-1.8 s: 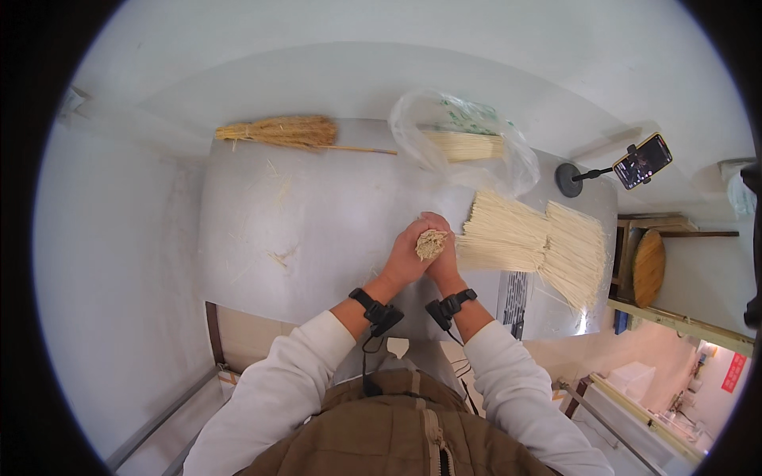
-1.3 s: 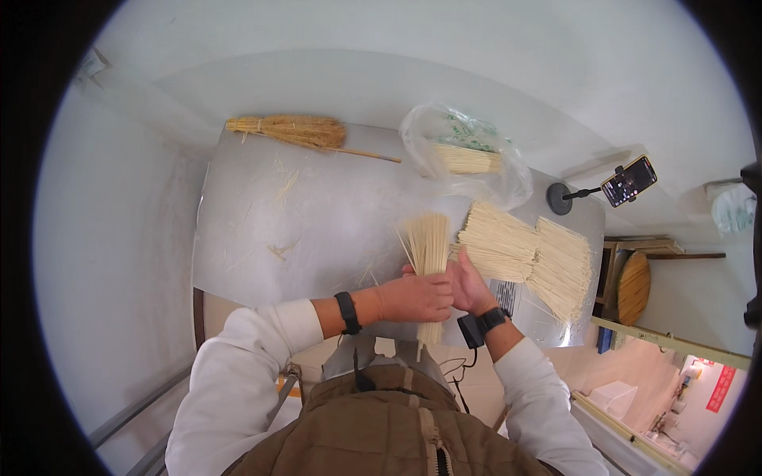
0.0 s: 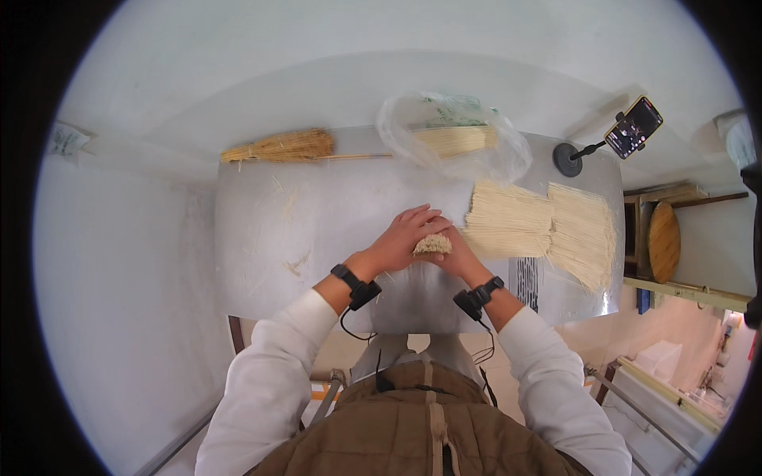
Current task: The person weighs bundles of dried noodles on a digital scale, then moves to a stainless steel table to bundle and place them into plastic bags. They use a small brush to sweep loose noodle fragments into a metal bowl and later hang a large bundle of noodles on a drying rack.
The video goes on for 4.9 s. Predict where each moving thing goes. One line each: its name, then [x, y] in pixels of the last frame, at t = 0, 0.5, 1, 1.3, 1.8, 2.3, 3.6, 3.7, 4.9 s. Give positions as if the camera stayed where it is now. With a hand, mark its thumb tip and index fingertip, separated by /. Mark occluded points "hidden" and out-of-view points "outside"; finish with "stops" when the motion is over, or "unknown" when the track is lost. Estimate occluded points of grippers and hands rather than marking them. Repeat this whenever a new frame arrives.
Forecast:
bundle of dried noodles: [432, 245] [481, 202] [444, 253] [434, 239] [457, 234] [469, 227] [442, 142] [440, 140] hidden
cleaver with black handle: [525, 286] [525, 286] [525, 286] [525, 286] [525, 286] [525, 286] [525, 286] [525, 286] [505, 288]
clear plastic bag with green print: [454, 138] [454, 138] [454, 138] [454, 138] [454, 138] [454, 138] [441, 127] [442, 129] [442, 137]
left hand: [437, 260]/[452, 221] [450, 247]/[436, 203] [427, 289]/[436, 283] [415, 277]/[424, 270] [423, 295]/[437, 277] [407, 222]/[439, 239] [400, 144]/[394, 129] [400, 146]/[393, 131] [481, 235]/[493, 206]
right hand: [418, 254]/[417, 231] [472, 185]/[469, 182] [506, 216]/[447, 194] [498, 210]/[455, 190] [519, 220]/[467, 190] [469, 205]/[471, 204] [449, 148]/[445, 127] [451, 148]/[449, 127] [504, 316]/[506, 312]

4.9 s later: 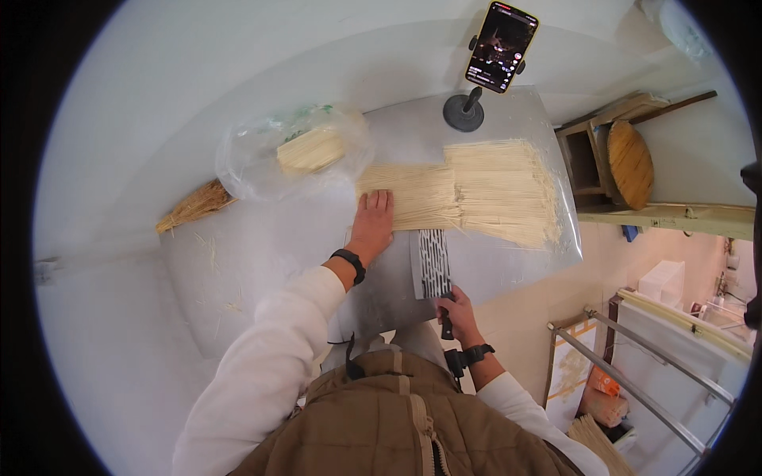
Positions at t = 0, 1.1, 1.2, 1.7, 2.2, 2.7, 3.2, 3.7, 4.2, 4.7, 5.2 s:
bundle of dried noodles: [411, 215] [427, 258] [430, 263] [383, 251] [344, 253] [339, 282] [315, 228] [322, 272] [322, 253] [314, 242] [326, 287]
cleaver with black handle: [433, 271] [447, 248] stops
left hand: [386, 227]/[390, 193] [422, 224]/[431, 219] [428, 217]/[435, 210] [400, 266]/[382, 237] [353, 258]/[340, 242] [356, 321]/[358, 319] [285, 268]/[276, 233] [329, 282]/[328, 249] [328, 274]/[324, 224] [302, 253]/[322, 233] [324, 316]/[346, 312]
right hand: [439, 301]/[441, 295] [424, 242]/[421, 239] [425, 252]/[422, 247] [368, 263]/[368, 250] [339, 269]/[331, 242] [331, 258]/[325, 274] [301, 247]/[299, 234] [321, 276]/[311, 260] [309, 276]/[304, 256] [304, 214]/[303, 203] [324, 258]/[316, 251]

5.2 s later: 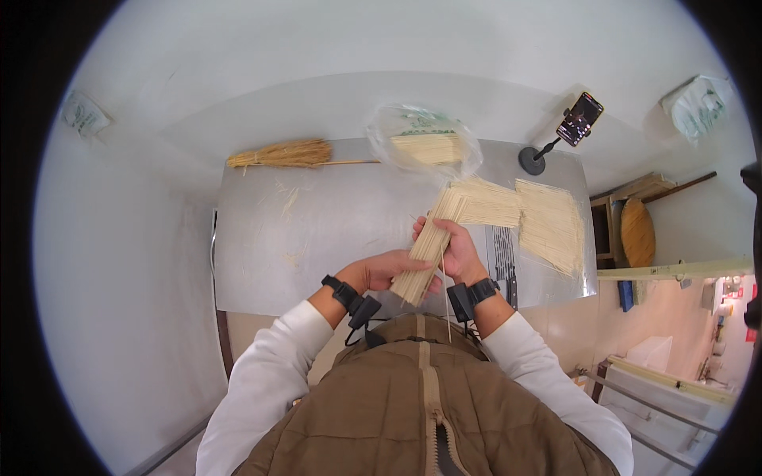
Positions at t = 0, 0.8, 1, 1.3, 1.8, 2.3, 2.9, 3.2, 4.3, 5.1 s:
bundle of dried noodles: [430, 245] [436, 238] [435, 261] [435, 253] [444, 235] [457, 208] [473, 136] [414, 136] hidden hidden
cleaver with black handle: [502, 257] [502, 257] [502, 257] [502, 257] [502, 257] [502, 257] hidden hidden [501, 260] [492, 272]
left hand: [430, 263]/[439, 272] [432, 274]/[437, 266] [432, 297]/[438, 291] [426, 276]/[431, 272] [448, 278]/[448, 258] [397, 217]/[427, 227] [375, 174]/[380, 180] [381, 153]/[382, 158] [432, 225]/[426, 202] [468, 220]/[477, 201]
right hand: [436, 221]/[425, 217] [446, 211]/[437, 210] [452, 225]/[425, 223] [470, 220]/[430, 213] [473, 207]/[437, 199] [455, 193]/[458, 188] [437, 143]/[444, 137] [410, 141]/[409, 128] [504, 295]/[513, 283] [488, 302]/[489, 299]

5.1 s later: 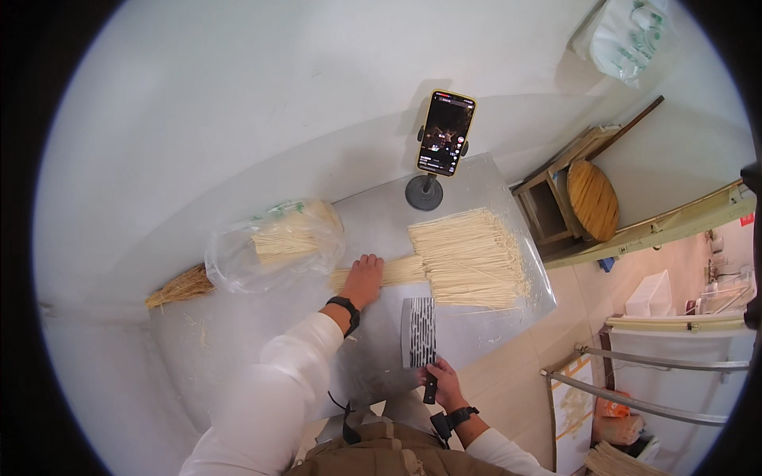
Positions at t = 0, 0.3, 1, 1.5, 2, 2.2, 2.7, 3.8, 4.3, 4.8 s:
bundle of dried noodles: [383, 273] [377, 302] [362, 303] [364, 315] [354, 330] [356, 334] [353, 334] [353, 317] [361, 321] [369, 361]
cleaver with black handle: [419, 337] [413, 334] [413, 314] stops
left hand: [376, 288]/[378, 264] [375, 307]/[375, 293] [363, 311]/[355, 301] [363, 327]/[354, 316] [364, 331]/[369, 328] [363, 336]/[370, 332] [360, 340]/[369, 333] [359, 330]/[350, 289] [382, 317]/[372, 302] [381, 383]/[386, 382]
right hand: [428, 365]/[428, 362] [419, 357]/[416, 349] [428, 330]/[426, 326] [388, 309]/[384, 322] [371, 350]/[369, 367] [365, 357]/[367, 374] [363, 351]/[365, 370] [343, 317]/[348, 305] [359, 319]/[365, 297] [388, 320]/[361, 331]

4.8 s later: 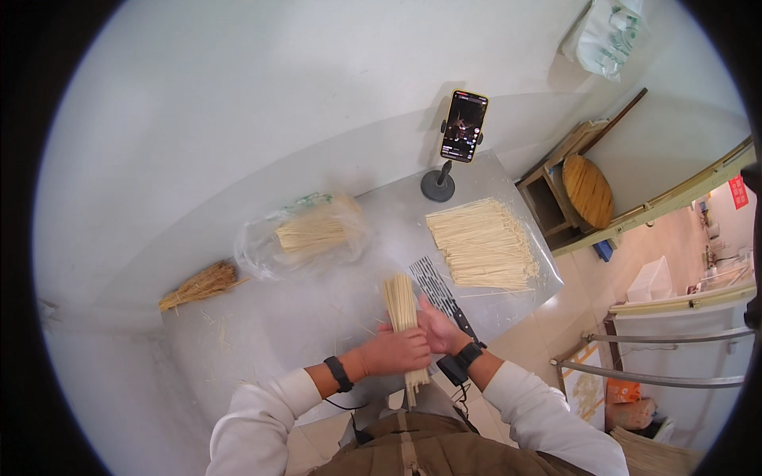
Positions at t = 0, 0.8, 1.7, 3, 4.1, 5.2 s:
bundle of dried noodles: [406, 332] [386, 310] [391, 314] [401, 296] [383, 315] [392, 324]
left hand: [414, 360]/[418, 358] [396, 320]/[398, 289] [395, 325]/[405, 295] [379, 335]/[368, 318] [375, 346]/[377, 343] [379, 351]/[380, 347]
right hand: [416, 299]/[390, 313] [386, 319]/[379, 302] [391, 324]/[380, 306] [394, 282]/[392, 278] [408, 290]/[379, 289] [411, 291]/[372, 293]

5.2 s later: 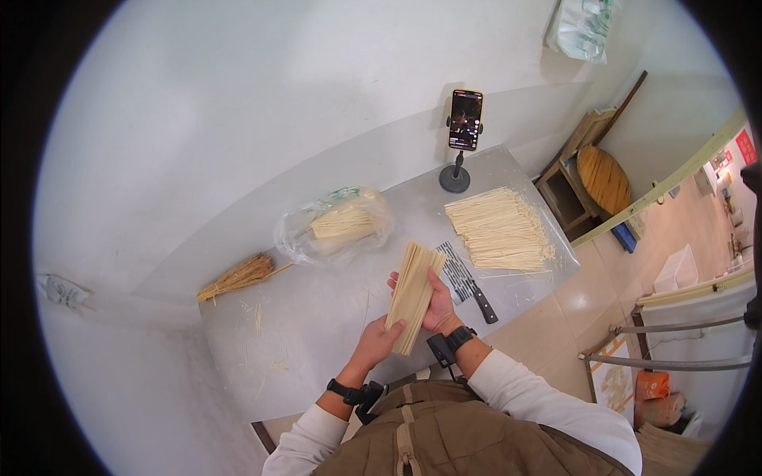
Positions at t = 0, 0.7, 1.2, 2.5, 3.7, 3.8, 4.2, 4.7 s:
bundle of dried noodles: [413, 296] [416, 282] [410, 296] [400, 204] [341, 223] [341, 223] hidden hidden
cleaver with black handle: [460, 276] [460, 276] [460, 276] [460, 276] [460, 276] [460, 276] [463, 276] [484, 296]
left hand: [402, 321]/[404, 321] [414, 332]/[413, 318] [400, 334]/[412, 332] [295, 284]/[303, 287] [309, 239]/[308, 235] [309, 238]/[308, 234] [323, 286]/[310, 279] [454, 270]/[442, 247]
right hand: [430, 266]/[396, 271] [442, 257]/[404, 261] [411, 277]/[399, 272] [375, 215]/[381, 204] [364, 232]/[359, 216] [398, 254]/[395, 240] [486, 319]/[493, 301] [515, 321]/[516, 313]

